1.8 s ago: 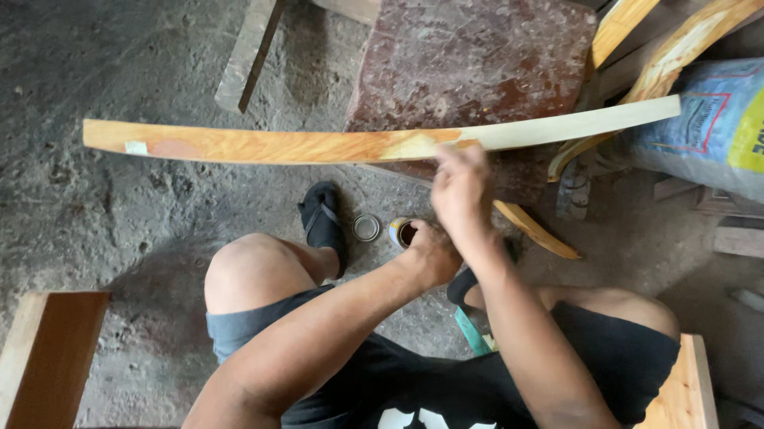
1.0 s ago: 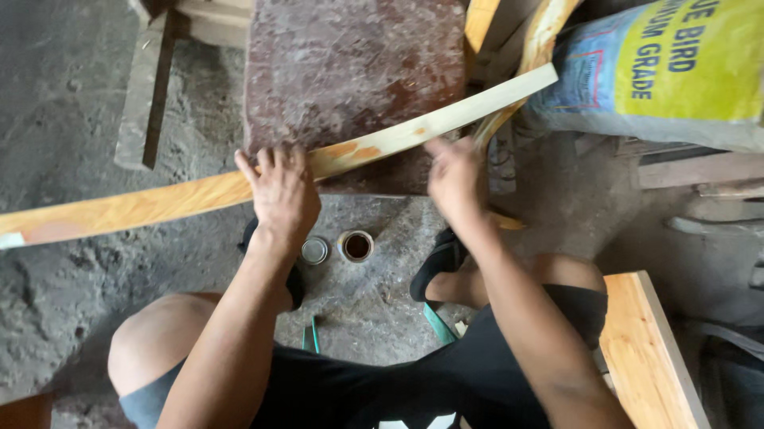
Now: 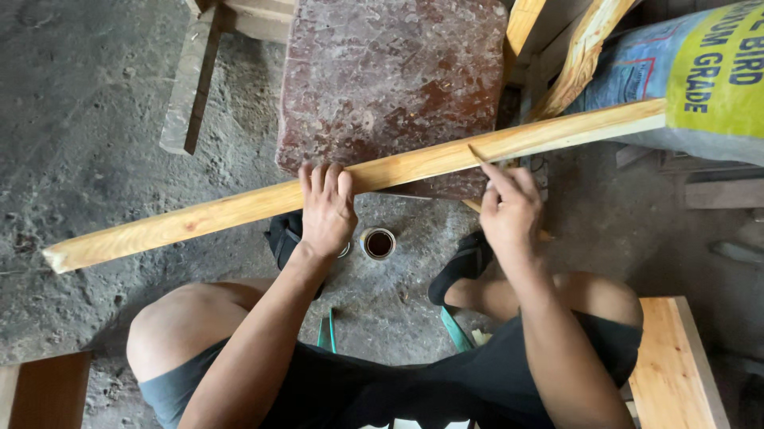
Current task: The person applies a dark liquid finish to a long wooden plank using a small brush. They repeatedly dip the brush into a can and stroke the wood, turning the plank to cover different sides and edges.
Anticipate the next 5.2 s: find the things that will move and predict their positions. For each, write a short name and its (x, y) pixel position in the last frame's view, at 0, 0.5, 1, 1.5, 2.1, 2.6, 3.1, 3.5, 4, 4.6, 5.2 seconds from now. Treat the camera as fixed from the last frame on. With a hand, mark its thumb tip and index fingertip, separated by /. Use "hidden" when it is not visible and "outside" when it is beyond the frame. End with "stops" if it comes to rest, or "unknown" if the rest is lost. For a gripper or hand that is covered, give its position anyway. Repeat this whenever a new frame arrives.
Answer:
long curved wooden plank: (356, 179) (322, 177) stops
small thin brush: (481, 160) (471, 161) (451, 166) (454, 167) (483, 154) (475, 149) (477, 145) (499, 144) (505, 157) (543, 135) (538, 139)
left hand: (344, 192)/(347, 172) (355, 180)/(366, 151) (353, 180)/(364, 148) (354, 180)/(365, 147) (353, 181)/(364, 147) (353, 181)/(364, 146) (354, 180)/(364, 147) (355, 182)/(364, 149) (369, 182)/(362, 150) stops
right hand: (494, 184)/(486, 163) (478, 185)/(472, 164) (473, 188)/(463, 168) (476, 188)/(468, 169) (479, 180)/(470, 163) (489, 171)/(482, 150) (490, 156)/(491, 150) (494, 170)/(487, 153) (515, 179)/(505, 164) (542, 160)/(528, 130) (532, 158)/(529, 139)

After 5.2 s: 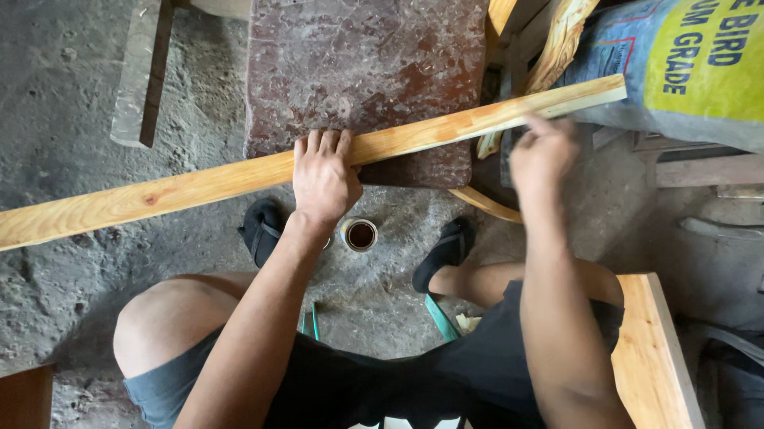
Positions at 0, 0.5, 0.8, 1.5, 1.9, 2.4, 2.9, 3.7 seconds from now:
long curved wooden plank: (306, 161) (307, 161) (306, 162) (303, 164) (333, 135) (351, 144) (351, 144) (422, 128)
small thin brush: (528, 114) (502, 123) (527, 114) (440, 195) (402, 218) (359, 243) (382, 178) (441, 176)
left hand: (356, 166)/(348, 131) (357, 167)/(350, 131) (355, 168)/(349, 135) (353, 167)/(325, 96) (325, 182)/(314, 145) (412, 244)/(417, 212) (159, 177)/(126, 182) (293, 152)/(297, 156)
right hand: (521, 134)/(518, 114) (529, 137)/(523, 117) (537, 131)/(534, 113) (455, 209)/(450, 201) (360, 229)/(365, 226) (374, 244)/(370, 240) (401, 192)/(396, 180) (462, 189)/(460, 182)

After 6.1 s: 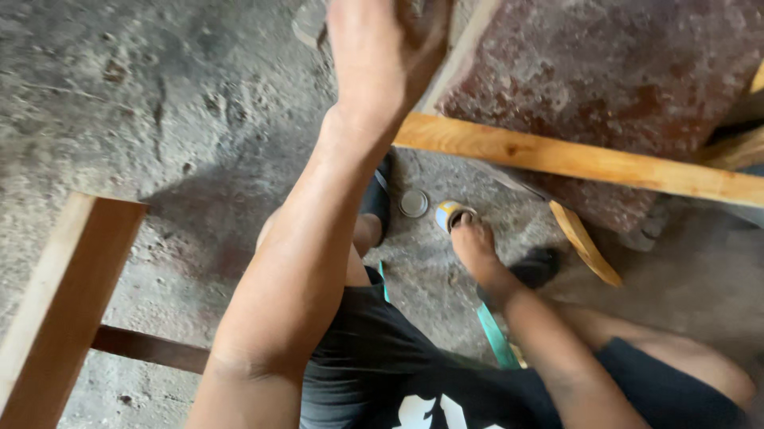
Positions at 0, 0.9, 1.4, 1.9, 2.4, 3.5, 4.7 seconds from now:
small thin brush: hidden (411, 146) (395, 136) (413, 141) (517, 163) (432, 134) (440, 139)
left hand: outside outside outside outside (572, 37)/outside outside outside
right hand: (461, 231)/(464, 226) (429, 172)/(412, 145) (417, 164)/(402, 140) (438, 162)/(423, 138) (536, 193)/(531, 166) (449, 163)/(445, 147) (454, 170)/(446, 142)

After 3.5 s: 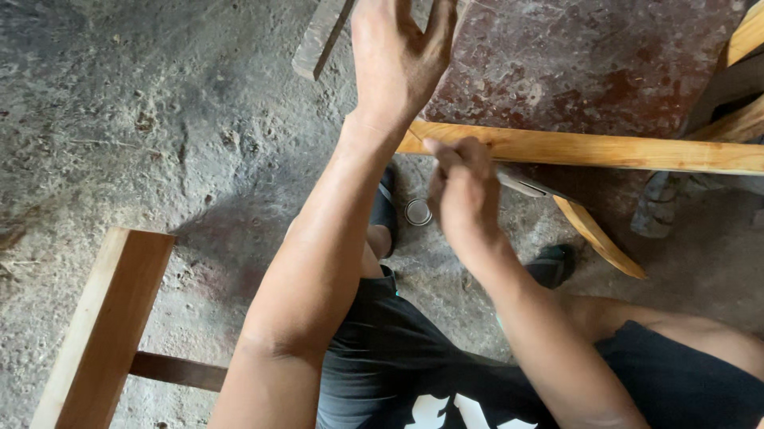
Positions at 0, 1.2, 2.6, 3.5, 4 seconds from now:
small thin brush: (420, 139) (426, 142) (515, 139) (506, 145) (521, 157)
left hand: outside outside (528, 31)/outside (524, 27)/outside (519, 26)/outside
right hand: (438, 164)/(433, 149) (442, 169)/(431, 144) (518, 177)/(517, 149) (517, 182)/(513, 158) (525, 180)/(525, 158)

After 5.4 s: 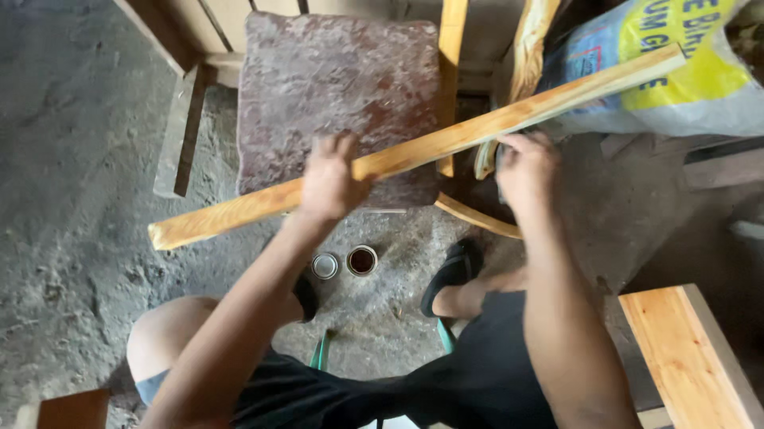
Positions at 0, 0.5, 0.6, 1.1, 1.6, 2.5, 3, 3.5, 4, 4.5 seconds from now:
long curved wooden plank: (418, 149) (423, 142) (424, 141) (423, 147) (423, 147) (357, 32) outside outside (81, 63) (81, 63)
small thin brush: (498, 137) (465, 140) (463, 135) (449, 153) (421, 164) (562, 102) (435, 133) (405, 131) (445, 119) (507, 105)
wooden plank with a mortise slot: (452, 30) (452, 30) (452, 30) (452, 30) (452, 30) (452, 30) (452, 30) (452, 30) (452, 30) outside
left hand: (376, 177)/(358, 132) (383, 174)/(369, 141) (366, 177)/(354, 143) (290, 161)/(259, 123) (302, 169)/(278, 137) (295, 87)/(292, 79) (168, 63)/(142, 63) (147, 15)/(131, 12) outside outside
right hand: (512, 150)/(503, 138) (469, 162)/(460, 149) (471, 159)/(464, 145) (463, 164)/(456, 152) (431, 178)/(421, 162) (567, 125)/(567, 111) (451, 150)/(445, 136) (421, 149)/(415, 134) (458, 141)/(453, 126) (514, 130)/(514, 118)

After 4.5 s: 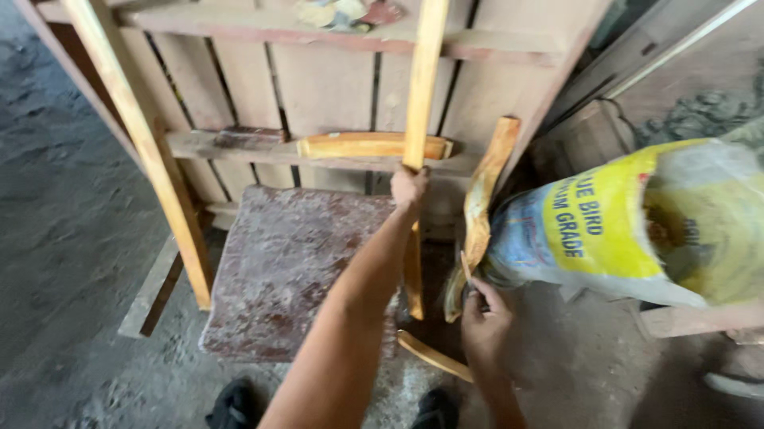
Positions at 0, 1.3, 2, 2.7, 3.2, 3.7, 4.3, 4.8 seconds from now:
small thin brush: (467, 269) (330, 370) (224, 340) (221, 360) (218, 363) (238, 293) (214, 294) (235, 302)
wooden plank with a mortise slot: (423, 83) outside outside outside outside outside outside outside
left hand: (432, 165)/(411, 164) outside/(53, 336) outside/(50, 342) outside/(48, 338) outside/(42, 342) outside/(39, 349) outside/(47, 340) outside/(50, 334)
right hand: (474, 293)/(474, 282) (344, 401)/(337, 385) (252, 361)/(233, 346) (229, 353)/(220, 300) (224, 354)/(208, 312) (221, 332)/(219, 319) (201, 334)/(213, 292) (184, 358)/(191, 277)

